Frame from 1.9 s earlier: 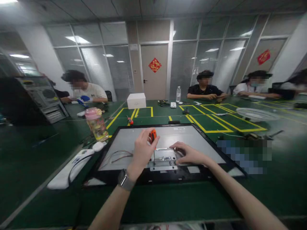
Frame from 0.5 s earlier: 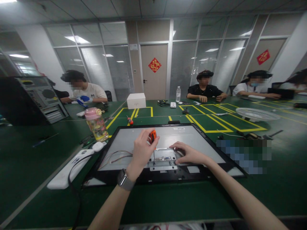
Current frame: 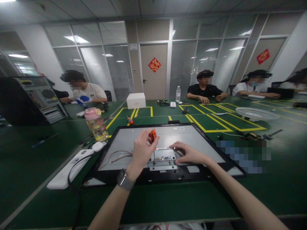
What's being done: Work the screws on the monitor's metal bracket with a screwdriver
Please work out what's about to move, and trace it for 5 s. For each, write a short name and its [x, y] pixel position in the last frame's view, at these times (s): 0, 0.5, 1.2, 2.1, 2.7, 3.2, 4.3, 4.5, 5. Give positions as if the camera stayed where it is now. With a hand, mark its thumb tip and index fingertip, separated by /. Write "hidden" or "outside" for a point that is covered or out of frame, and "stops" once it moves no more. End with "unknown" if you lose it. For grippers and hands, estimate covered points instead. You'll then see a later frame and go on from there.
orange and black screwdriver: [153, 139] [154, 139] [150, 144] [149, 143] [150, 144] [148, 146] [151, 144] stops
left hand: [156, 137]/[156, 131] [157, 138]/[156, 132] [147, 132]/[153, 133] [146, 131]/[151, 128] [151, 133]/[152, 131] [150, 133]/[152, 134] [152, 134]/[155, 129] [149, 134]/[154, 132] [149, 134]/[155, 129]

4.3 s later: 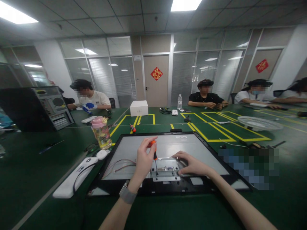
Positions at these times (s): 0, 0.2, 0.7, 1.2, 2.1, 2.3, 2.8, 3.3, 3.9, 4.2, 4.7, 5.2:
left hand: [156, 144]/[159, 138] [153, 143]/[158, 141] [153, 143]/[159, 139] [157, 145]/[160, 142] [155, 145]/[161, 140] [158, 147]/[160, 140] [155, 145]/[160, 140] [158, 146]/[160, 143] [157, 147]/[165, 143] [158, 147]/[164, 143] [155, 146]/[161, 140] [158, 146]/[162, 140]

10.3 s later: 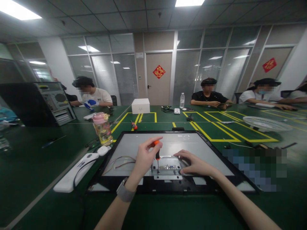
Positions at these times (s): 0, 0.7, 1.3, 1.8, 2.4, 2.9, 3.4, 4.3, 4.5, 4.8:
left hand: [161, 144]/[163, 138] [159, 142]/[163, 139] [157, 142]/[164, 141] [159, 143]/[165, 139] [157, 141]/[163, 140] stops

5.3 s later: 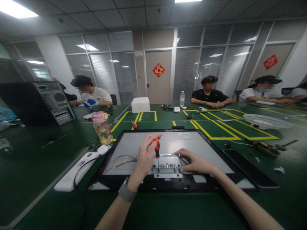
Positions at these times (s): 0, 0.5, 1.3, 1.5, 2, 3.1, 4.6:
orange and black screwdriver: [157, 151] [159, 152] [166, 152] stops
left hand: [156, 141]/[162, 137] [160, 143]/[164, 139] [166, 146]/[166, 140] [166, 146]/[166, 140] [166, 146]/[166, 140] [164, 145]/[168, 139] [163, 144]/[169, 137]

